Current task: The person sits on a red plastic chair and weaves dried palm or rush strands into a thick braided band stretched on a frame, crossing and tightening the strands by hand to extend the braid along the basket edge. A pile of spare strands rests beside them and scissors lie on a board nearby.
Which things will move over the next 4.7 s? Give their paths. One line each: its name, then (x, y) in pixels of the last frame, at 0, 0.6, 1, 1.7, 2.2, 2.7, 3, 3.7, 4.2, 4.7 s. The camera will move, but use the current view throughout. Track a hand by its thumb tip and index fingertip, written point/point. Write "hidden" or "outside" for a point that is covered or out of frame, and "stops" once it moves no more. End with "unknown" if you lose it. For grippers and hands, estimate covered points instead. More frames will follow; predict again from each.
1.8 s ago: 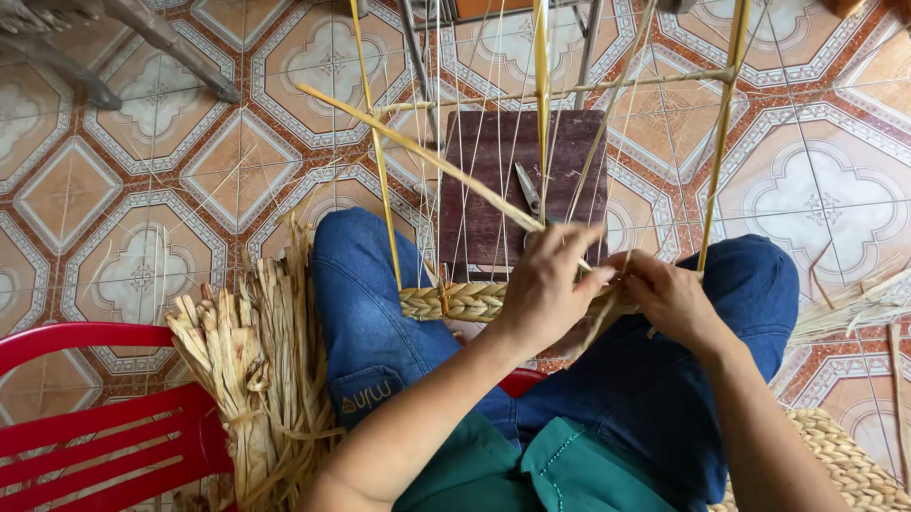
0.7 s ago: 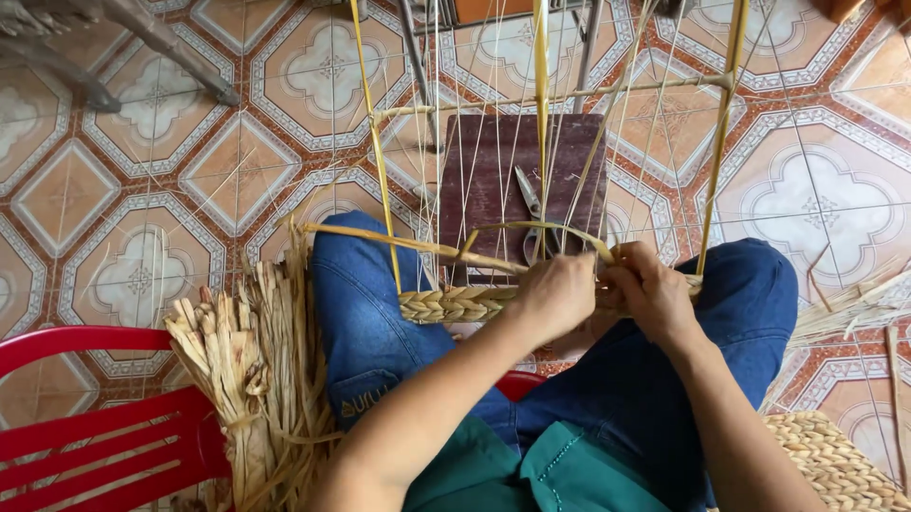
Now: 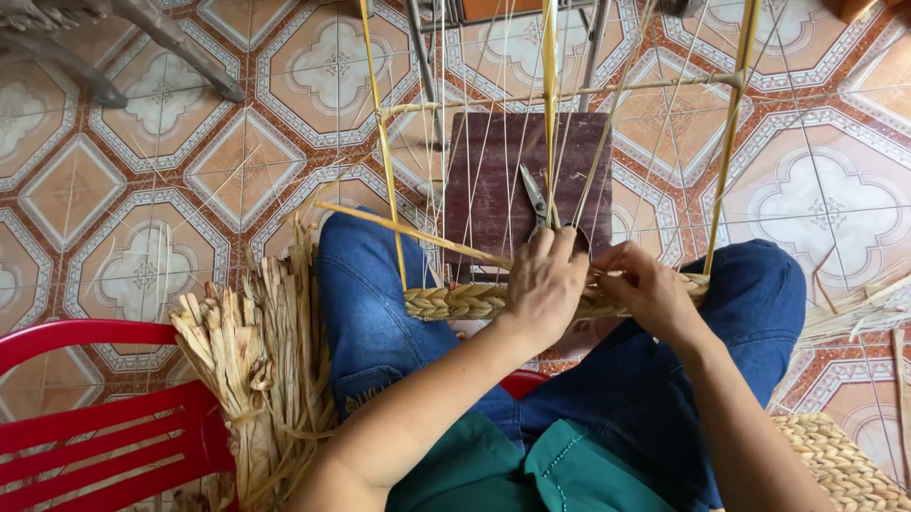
dried rush strand: (420, 235) (497, 399) (383, 311) (606, 129) (456, 238) (461, 208) (456, 227) (424, 264) (507, 276) (576, 142)
left hand: (584, 278)/(583, 246) (515, 270)/(494, 248) (552, 304)/(565, 280) (616, 253)/(617, 257) (560, 282)/(559, 276) (567, 267)/(571, 260) (590, 263)/(584, 268) (541, 305)/(525, 273) (483, 300)/(488, 282) (553, 270)/(554, 264)
right hand: (603, 280)/(604, 263) (609, 267)/(611, 254) (605, 288)/(600, 259) (603, 269)/(603, 263) (603, 274)/(598, 260) (589, 272)/(594, 259) (588, 263)/(585, 260) (585, 261)/(583, 254) (555, 288)/(555, 270) (575, 258)/(585, 245)

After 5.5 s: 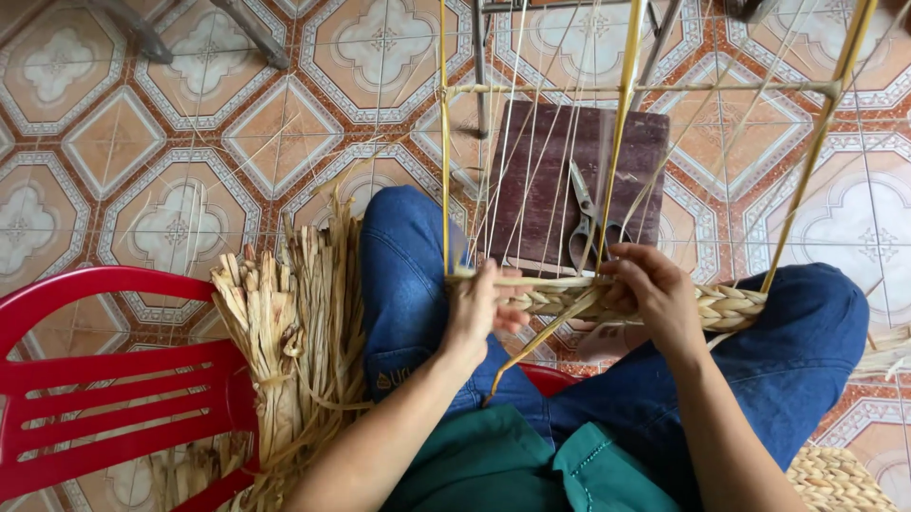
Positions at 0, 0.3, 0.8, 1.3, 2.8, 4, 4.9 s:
dried rush strand: (534, 341) (439, 272) (410, 271) (410, 317) (484, 330) (484, 330) (428, 344)
long curling dried rush strand: hidden hidden hidden hidden hidden (330, 325) (416, 313)
left hand: (489, 261)/(513, 271) (589, 315)/(557, 312) (582, 279)/(570, 266) (574, 262)/(583, 252) (288, 257)/(286, 247) (342, 275)/(337, 265) (567, 284)/(568, 275)
right hand: (625, 262)/(614, 249) (613, 266)/(606, 255) (583, 281)/(586, 268) (604, 268)/(601, 262) unknown

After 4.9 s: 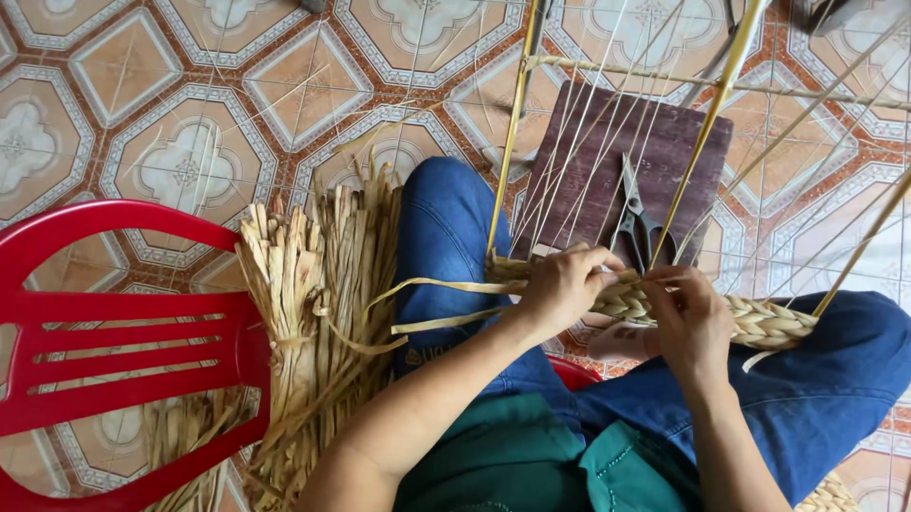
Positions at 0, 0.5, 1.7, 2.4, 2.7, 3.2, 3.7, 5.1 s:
weaving frame with braided band: (648, 302) (652, 305) (653, 307) (651, 307) (652, 306) (659, 307) (667, 312) (665, 312)
dried rush strand: (463, 319) (467, 318) (660, 171) (453, 228) (462, 234) (521, 279) (489, 291) hidden
long curling dried rush strand: (455, 286) (468, 281) (428, 281) (425, 279) (490, 219) (497, 150) (519, 172) (453, 226)
left hand: (617, 279)/(618, 270) (621, 280)/(614, 277) (622, 253)/(615, 252) (562, 258)/(566, 256) (588, 271)/(575, 274) (528, 178)/(577, 169) (517, 258)/(515, 258) (576, 275)/(581, 265)
right hand: (649, 285)/(652, 276) (645, 310)/(647, 300) (626, 269)/(626, 264) (585, 284)/(584, 265) (601, 262)/(605, 253) (596, 264)/(597, 249) (601, 260)/(602, 257) (585, 264)/(580, 257)

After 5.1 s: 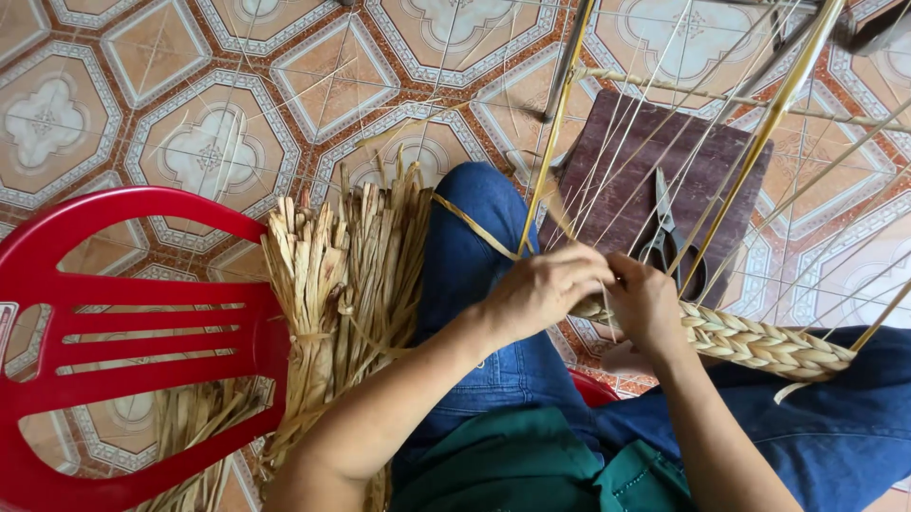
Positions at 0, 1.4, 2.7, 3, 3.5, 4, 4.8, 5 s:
long curling dried rush strand: (477, 228) (569, 163) (453, 278) (461, 273) (438, 259) (478, 265) (422, 245) (441, 226)
broad pale dried rush strand: hidden hidden hidden (367, 280) (313, 219) (344, 121) (403, 273) (407, 243)
left hand: (601, 285)/(606, 275) (579, 257)/(581, 263) (360, 223)/(363, 229) (392, 217)/(377, 222) (240, 121)/(251, 124) (447, 198)/(464, 171) (582, 280)/(579, 272) (576, 263)/(565, 268)
right hand: (605, 273)/(600, 266) (592, 268)/(597, 258) (587, 264)/(589, 258) (583, 267)/(588, 261) (584, 264)/(585, 259) (589, 262)/(590, 259) (598, 308)/(602, 298) (590, 308)/(593, 300)

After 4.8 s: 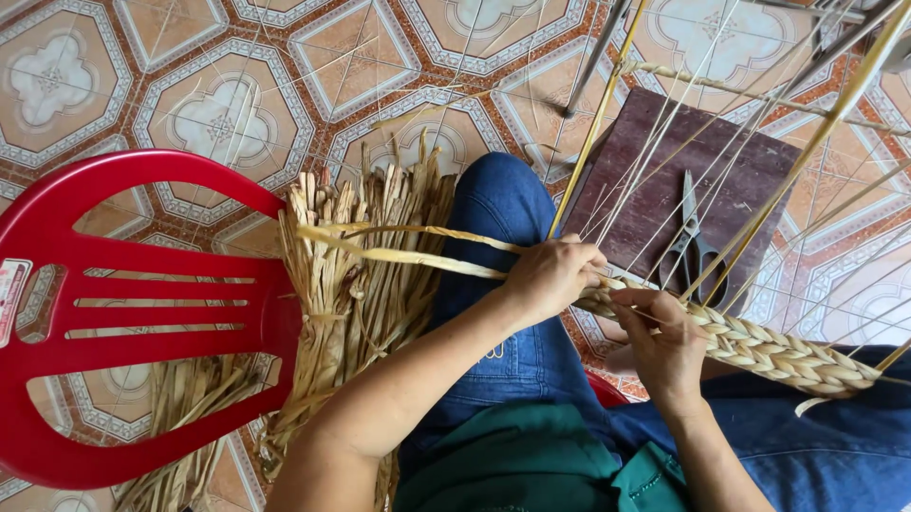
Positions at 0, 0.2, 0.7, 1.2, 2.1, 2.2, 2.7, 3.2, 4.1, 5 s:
long curling dried rush strand: (441, 232) (461, 215) (467, 206) (469, 207) (451, 226) (449, 227) (427, 214) (446, 216) (453, 207) (444, 201)
broad pale dried rush strand: (420, 259) (426, 229) (424, 222) (432, 198) (422, 212) (420, 239) (427, 203) (396, 266) (568, 164) (563, 149)
left hand: (602, 278)/(599, 270) (597, 261)/(585, 265) (558, 271)/(569, 258) (570, 262)/(564, 264) (562, 276)/(552, 256) (556, 271)/(553, 254) (551, 270)/(554, 254) (570, 293)/(542, 283) (563, 243)/(572, 252) (559, 202)/(565, 210)
right hand: (618, 307)/(622, 298) (609, 307)/(613, 299) (629, 241)/(632, 242) (591, 259)/(598, 253) (592, 248)/(596, 241) (597, 248)/(601, 239) (585, 263)/(577, 239) (588, 259)/(575, 239) (585, 249)/(590, 241) (591, 243)/(588, 237)

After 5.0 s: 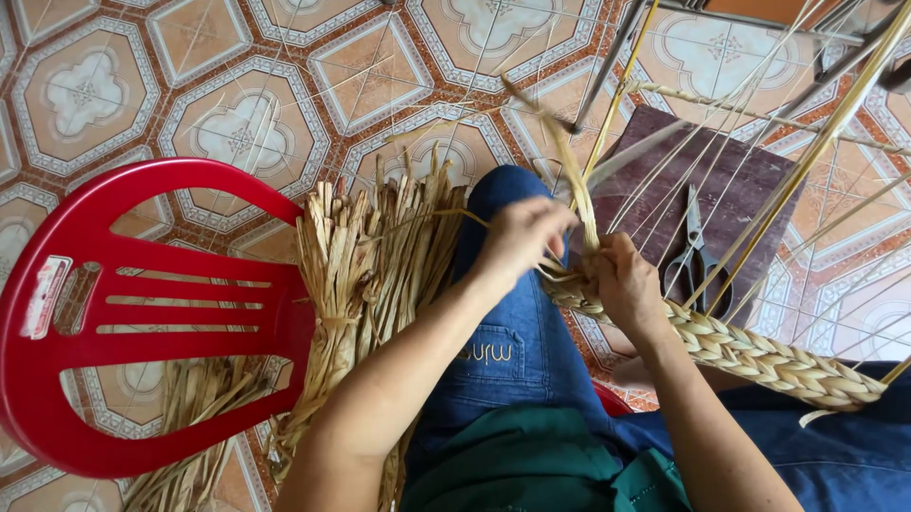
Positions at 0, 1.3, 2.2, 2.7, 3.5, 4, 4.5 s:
broad pale dried rush strand: (572, 164) (475, 298) (433, 270) (432, 266) (431, 268) (435, 268) (441, 271)
left hand: (568, 215)/(574, 223) (554, 272)/(527, 286) (539, 277)/(529, 265) (550, 274)/(540, 264) (556, 273)/(544, 266) (539, 243)/(550, 224) (554, 248)/(561, 226)
right hand: (599, 256)/(596, 250) (581, 259)/(580, 254) (561, 286)/(562, 263) (569, 263)/(578, 257) (566, 284)/(562, 256) (570, 259)/(583, 260) (564, 264)/(562, 257)

